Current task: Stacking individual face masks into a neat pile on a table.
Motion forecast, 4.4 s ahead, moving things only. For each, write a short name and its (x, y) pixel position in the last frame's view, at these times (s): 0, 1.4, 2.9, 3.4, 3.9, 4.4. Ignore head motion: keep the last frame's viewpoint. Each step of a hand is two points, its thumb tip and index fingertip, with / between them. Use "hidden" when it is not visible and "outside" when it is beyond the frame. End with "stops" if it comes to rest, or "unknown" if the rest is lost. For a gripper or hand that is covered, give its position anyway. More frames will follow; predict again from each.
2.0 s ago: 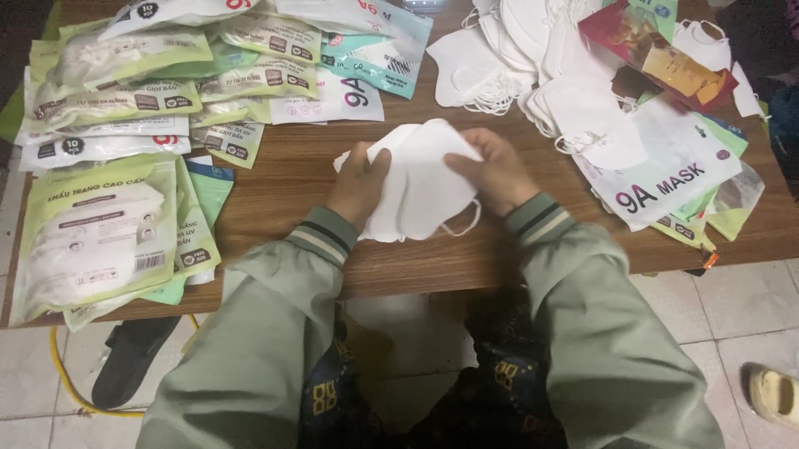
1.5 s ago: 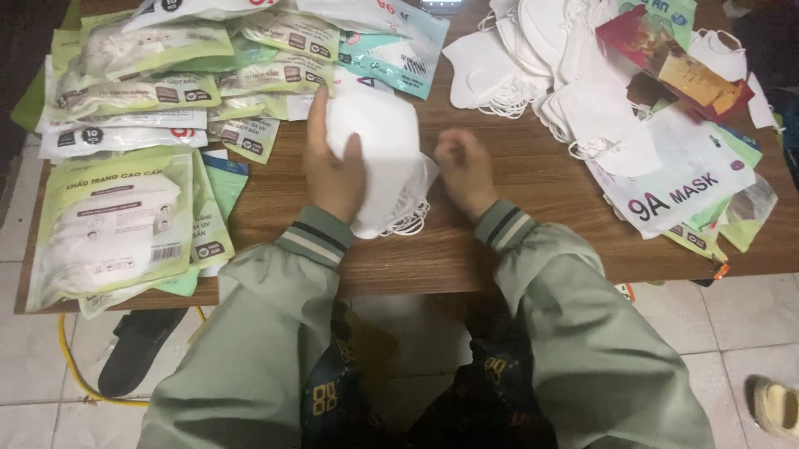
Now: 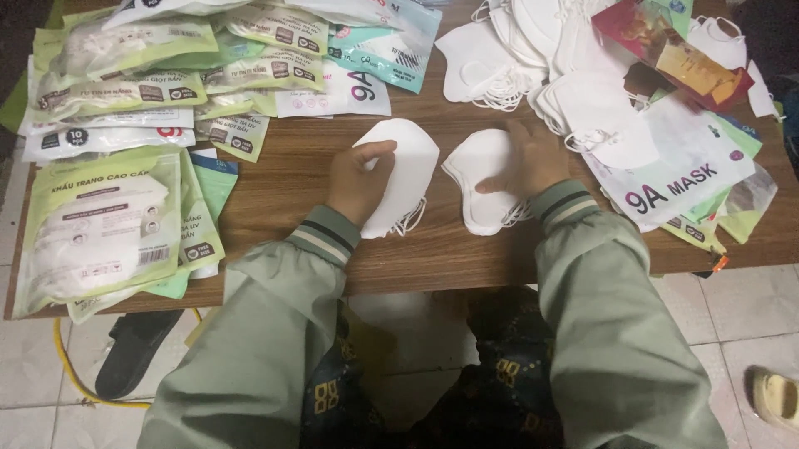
small pile of white face masks: (484, 178) (476, 211) stops
white folded face mask: (482, 175) (470, 178) (405, 177) (397, 176) hidden hidden
white folded face mask: hidden hidden (478, 192) (480, 178) (432, 182) (410, 177)
left hand: (386, 155)/(394, 143) (385, 150)/(390, 140) (379, 146)/(387, 153) (370, 143)/(382, 150) (392, 150)/(396, 158) (383, 145)/(391, 149)
right hand: (473, 184)/(506, 123) (509, 146)/(511, 142) (493, 177)/(500, 151) (506, 150)/(512, 140) (457, 151)/(460, 146) (483, 174)/(496, 145)

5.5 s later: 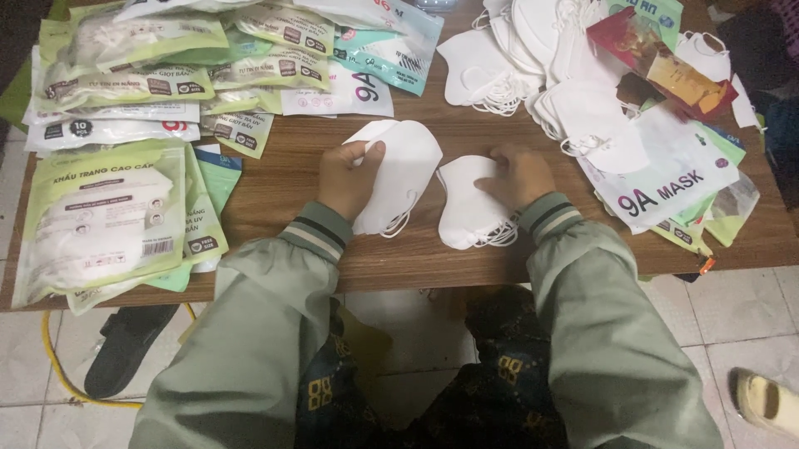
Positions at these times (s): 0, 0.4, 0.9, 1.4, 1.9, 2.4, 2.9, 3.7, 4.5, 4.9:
stack of white face masks: (388, 176) (386, 176) (388, 176) (401, 193) (400, 194) (395, 191) (393, 201) (401, 200) stops
white folded face mask: (473, 198) (476, 195) (486, 155) (423, 187) (411, 190) (404, 187) hidden hidden hidden hidden
white folded face mask: hidden hidden hidden hidden (490, 191) (493, 190) (427, 194) (412, 199) stops
left hand: (373, 140)/(381, 146) (370, 140)/(378, 146) (374, 141)/(380, 146) (403, 154)/(404, 166) (393, 156)/(396, 162) (388, 154)/(389, 157) (402, 163)/(401, 169) (396, 165)/(396, 167) (399, 167)/(389, 164) (394, 160)/(389, 157)
right hand: (484, 181)/(495, 156) (494, 179)/(501, 163) (520, 133)/(517, 127) (450, 162)/(446, 164) (481, 182)/(508, 147) (503, 169)/(508, 159) (445, 169)/(447, 161) (489, 184)/(512, 154) (490, 187)/(512, 161) (501, 175)/(510, 160)

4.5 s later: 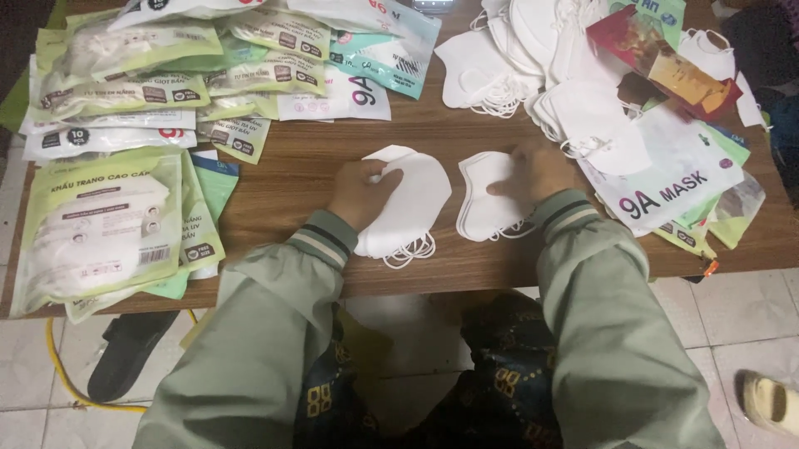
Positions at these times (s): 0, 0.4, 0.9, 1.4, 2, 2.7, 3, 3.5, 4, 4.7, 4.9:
white folded face mask: (493, 193) (495, 193) (464, 195) (419, 198) (410, 184) (400, 189) hidden hidden hidden hidden hidden
white folded face mask: hidden hidden hidden hidden (490, 195) (489, 175) (430, 201) (411, 194) (409, 195) hidden hidden
white face mask with valve: hidden hidden hidden hidden hidden hidden hidden (488, 196) (480, 194) (449, 186) (423, 196)
left hand: (399, 170)/(389, 167) (393, 163)/(388, 160) (392, 159)/(392, 160) (407, 167)/(408, 162) (392, 170)/(410, 159) (405, 168)/(403, 163) (428, 173)/(419, 176) (398, 166)/(397, 166) (396, 165)/(395, 165) (386, 158)/(389, 164) (398, 160)/(398, 166)
right hand: (491, 189)/(512, 162) (502, 176)/(511, 161) (477, 171)/(482, 153) (439, 174)/(450, 151) (495, 170)/(500, 154) (501, 170)/(506, 159) (450, 193)/(452, 171) (510, 180)/(521, 155) (514, 178)/(518, 165) (480, 147)/(478, 145) (452, 161)/(451, 158)

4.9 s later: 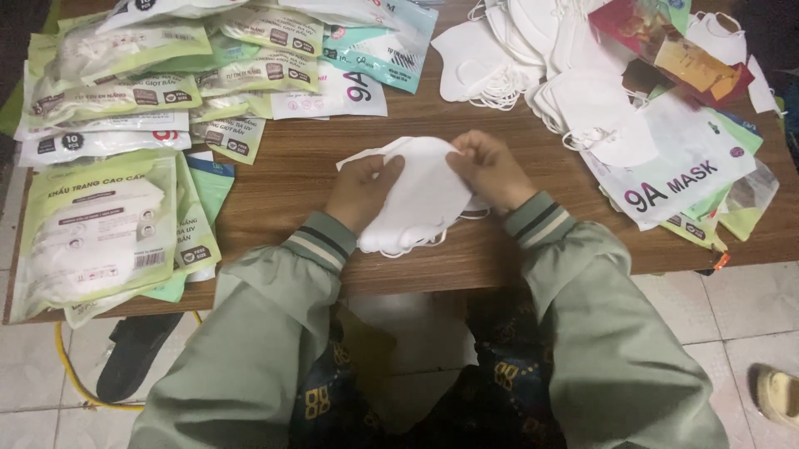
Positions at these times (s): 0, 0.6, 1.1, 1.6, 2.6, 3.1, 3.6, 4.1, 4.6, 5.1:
stack of white face masks: (397, 200) (396, 193) (391, 191) (382, 203) (364, 164) (390, 191) (391, 192) (382, 184) (381, 197) (369, 195)
white face mask with valve: (422, 192) (406, 189) (399, 187) hidden hidden hidden hidden hidden hidden hidden
white folded face mask: hidden (475, 180) (489, 133) (403, 189) (370, 157) (396, 186) (398, 186) (387, 179) hidden hidden
small bunch of white face masks: hidden hidden hidden hidden (424, 187) (459, 185) (461, 200) stops
white folded face mask: hidden hidden hidden hidden hidden (469, 179) (469, 182) (475, 143) (410, 181) (377, 184)
white folded face mask: hidden hidden hidden hidden hidden hidden hidden (466, 201) (466, 201) (436, 170)
left hand: (396, 156)/(396, 163) (377, 155)/(382, 158) (370, 151)/(374, 155) (375, 162)/(379, 167) (325, 135)/(329, 136) (375, 158)/(376, 162) (373, 161)/(376, 164) (361, 154)/(365, 157) (375, 158)/(381, 164) (362, 152)/(370, 157)
right hand: (451, 156)/(450, 153) (482, 178)/(496, 159) (501, 127)/(513, 107) (407, 175)/(413, 162) (433, 188)/(436, 177) (466, 182)/(496, 132) (479, 179)/(492, 153) (487, 139)/(506, 80) (430, 173)/(437, 152) (455, 137)/(456, 131)

